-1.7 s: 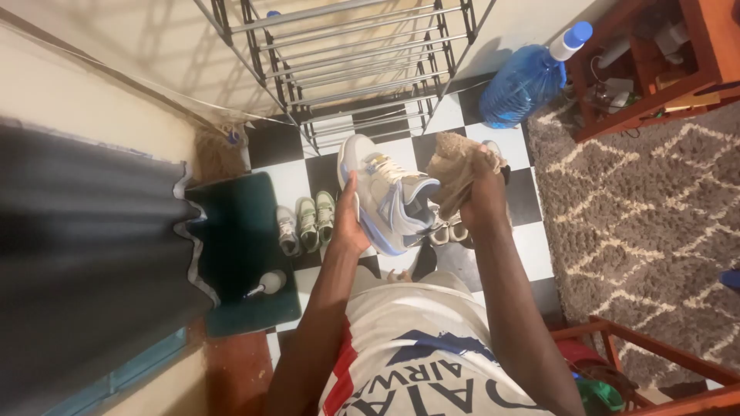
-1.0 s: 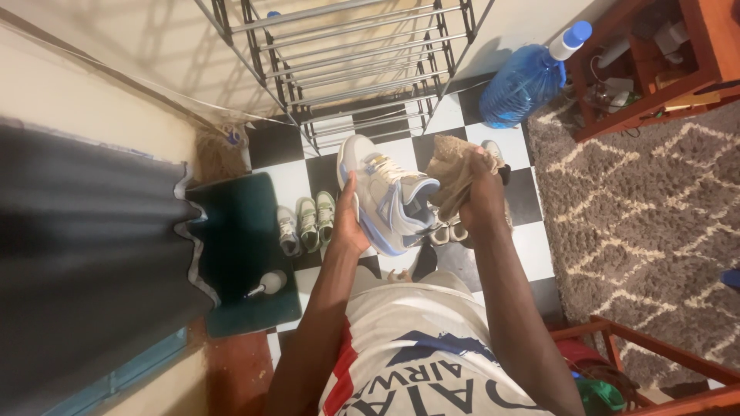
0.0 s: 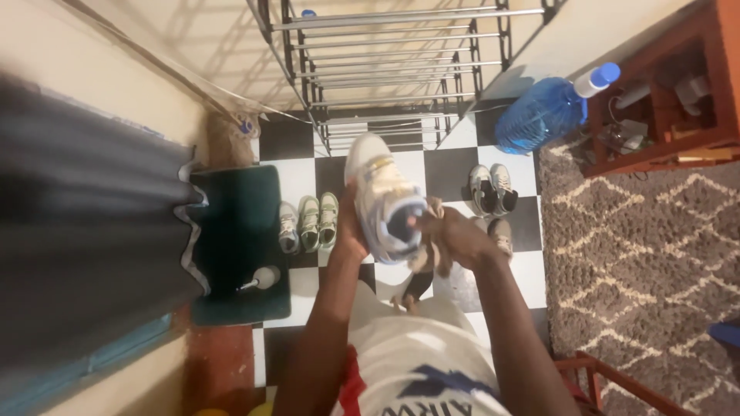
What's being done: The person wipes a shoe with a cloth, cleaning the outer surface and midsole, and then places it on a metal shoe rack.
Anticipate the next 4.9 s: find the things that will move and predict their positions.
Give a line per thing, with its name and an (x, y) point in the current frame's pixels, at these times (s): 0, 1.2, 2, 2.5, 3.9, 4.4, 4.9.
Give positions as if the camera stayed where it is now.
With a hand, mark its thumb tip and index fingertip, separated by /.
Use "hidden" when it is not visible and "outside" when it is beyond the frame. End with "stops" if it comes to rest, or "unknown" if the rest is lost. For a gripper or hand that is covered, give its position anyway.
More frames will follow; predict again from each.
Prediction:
white and light blue sneaker: (383, 196) (398, 197) (370, 105) (383, 89) (346, 126) stops
white and light blue sneaker: (288, 226) (288, 226) (288, 226) (288, 226) (333, 165) (375, 223) (435, 244)
beige cleaning cloth: (430, 237) (423, 243) (425, 229) (432, 213) (420, 216) (439, 228) (481, 214)
left hand: (351, 181)/(379, 177) (388, 229)/(380, 213) (365, 149)/(358, 142) (375, 127)/(367, 125) (327, 184)/(329, 190) (343, 272)/(344, 261) (399, 279)/(395, 253)
right hand: (417, 223)/(415, 229) (423, 231)/(428, 241) (437, 211)/(426, 216) (450, 199)/(432, 198) (415, 224)/(431, 201) (444, 227)/(449, 207) (473, 213)/(476, 200)

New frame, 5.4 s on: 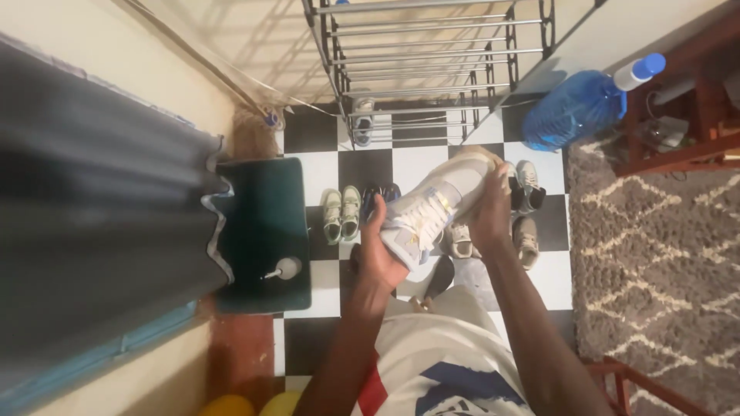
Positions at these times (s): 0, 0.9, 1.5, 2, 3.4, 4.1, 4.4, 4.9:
white and light blue sneaker: (435, 211) (389, 167) (386, 181) (379, 177) (369, 182) (397, 187) (392, 189) (371, 186)
beige cleaning cloth: (480, 164) (388, 191) (448, 142) (431, 152) (411, 156) (442, 119) (440, 118) (449, 135)
left hand: (376, 198)/(413, 197) (425, 214)/(425, 197) (417, 197)/(422, 203) (403, 192)/(410, 192) (392, 192)/(403, 195) (382, 188)/(403, 181) (379, 193)/(395, 184) (393, 195)/(403, 189)
right hand: (503, 170)/(478, 157) (411, 221)/(403, 198) (449, 176)/(449, 150) (440, 198)/(428, 160) (426, 186)/(409, 162) (446, 122)/(435, 112) (458, 109)/(451, 115) (445, 157)/(434, 141)

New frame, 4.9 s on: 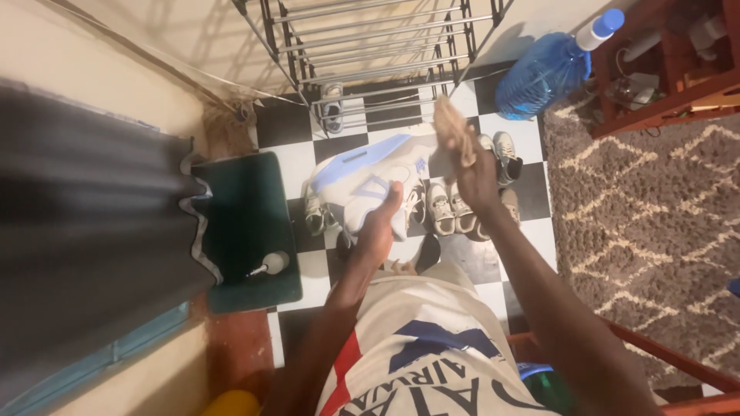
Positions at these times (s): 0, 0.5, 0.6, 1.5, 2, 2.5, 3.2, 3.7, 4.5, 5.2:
white and light blue sneaker: (372, 179) (364, 179) (366, 179) (402, 185) (420, 172) (411, 185) (406, 188) (417, 193) (415, 190) (394, 178)
beige cleaning cloth: (452, 129) (403, 156) (407, 153) (439, 120) (467, 106) (451, 120) (431, 149) (438, 118) (441, 107) (418, 127)
left hand: (394, 190)/(405, 184) (402, 202)/(411, 196) (399, 195)/(408, 189) (352, 169)/(393, 169) (406, 214)/(396, 184) (423, 200)/(417, 184) (421, 202)/(413, 191) (426, 203)/(423, 192) (420, 203)/(420, 193) (408, 191)/(403, 183)
right hand: (447, 152)/(436, 136) (405, 179)/(403, 147) (410, 174)/(407, 145) (437, 147)/(444, 110) (471, 119)/(473, 105) (441, 151)/(457, 114) (427, 172)/(429, 140) (441, 117)/(435, 115) (446, 109)/(438, 107) (427, 152)/(436, 114)

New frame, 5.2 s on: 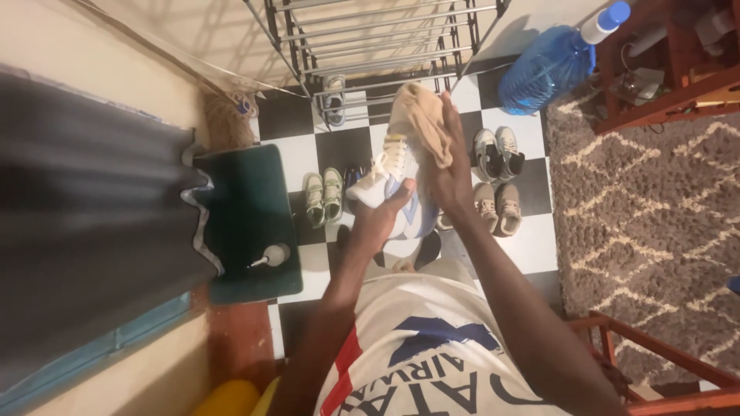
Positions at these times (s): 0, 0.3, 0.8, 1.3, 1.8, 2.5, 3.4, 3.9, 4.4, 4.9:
white and light blue sneaker: (397, 171) (384, 155) (406, 180) (384, 156) (386, 158) (399, 172) (389, 150) (377, 135) (388, 130) (371, 126)
beige cleaning cloth: (422, 119) (408, 160) (427, 112) (426, 135) (407, 158) (409, 109) (428, 111) (412, 164) (399, 167) (413, 159)
left hand: (410, 184)/(406, 176) (395, 184)/(395, 178) (404, 195)/(402, 185) (395, 185)/(390, 180) (399, 186)/(390, 180) (410, 182)/(409, 180) (399, 169)/(406, 163) (379, 160)/(389, 149) (380, 158)/(399, 145) (362, 141)/(381, 128)
right hand: (431, 145)/(441, 105) (406, 189)/(425, 145) (425, 121)/(417, 114) (425, 165)/(436, 132) (407, 179)/(405, 148) (408, 135)/(402, 104) (429, 146)/(434, 114) (415, 197)/(417, 157) (388, 199)/(389, 151) (407, 184)/(411, 145)

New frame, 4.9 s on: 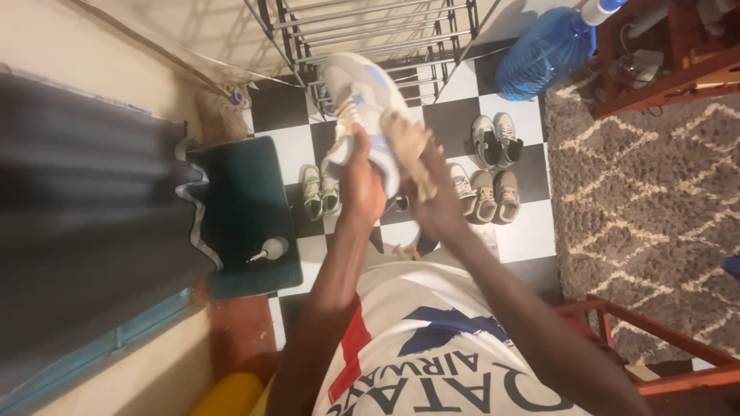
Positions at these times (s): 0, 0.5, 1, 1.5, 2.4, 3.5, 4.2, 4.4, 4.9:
white and light blue sneaker: (365, 116) (381, 138) (365, 120) (364, 126) (380, 139) (403, 160) (393, 143) (378, 130) (398, 157)
beige cleaning cloth: (409, 148) (411, 109) (388, 184) (407, 167) (417, 139) (437, 115) (436, 112) (421, 142) (422, 102)
left hand: (356, 131)/(375, 117) (369, 148)/(382, 137) (342, 136)/(366, 125) (340, 140)/(358, 126) (360, 148)/(379, 139) (370, 149)/(387, 146) (365, 142)/(372, 129) (352, 140)/(364, 130) (371, 155)/(376, 147)
right hand: (404, 174)/(407, 133) (409, 129)/(416, 107) (408, 208)/(391, 187) (415, 200)/(409, 177) (430, 177)/(424, 149) (446, 137)/(447, 114) (444, 129)/(447, 113) (430, 154)/(432, 141) (427, 127)/(425, 94)

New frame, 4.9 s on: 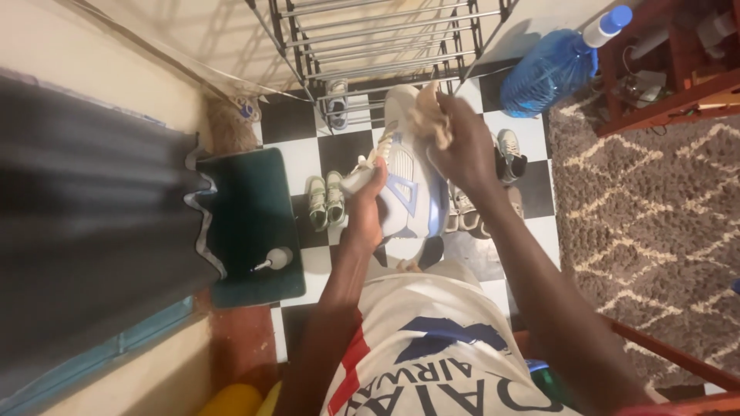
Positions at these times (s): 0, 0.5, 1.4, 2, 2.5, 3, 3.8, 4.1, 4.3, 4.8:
white and light blue sneaker: (406, 168) (386, 145) (362, 125) (363, 121) (357, 125) (377, 127) (381, 134) (389, 159) (380, 147) (390, 155)
beige cleaning cloth: (431, 116) (432, 146) (396, 174) (431, 154) (430, 177) (436, 155) (455, 177) (438, 183) (434, 154) (431, 142)
left hand: (379, 165)/(384, 157) (337, 149)/(370, 139) (354, 145)/(388, 136) (338, 135)/(365, 110) (330, 136)/(360, 113) (351, 144)/(385, 119) (343, 141)/(368, 124) (394, 160)/(395, 155) (392, 158)/(397, 154) (397, 163)/(404, 164)
right hand: (435, 139)/(435, 107) (439, 166)/(435, 146) (407, 186)/(394, 160) (435, 171)/(429, 147) (432, 185)/(432, 172) (435, 164)/(437, 148) (457, 174)/(458, 156) (435, 183)/(437, 166) (435, 163)/(435, 149) (429, 157)/(433, 142)

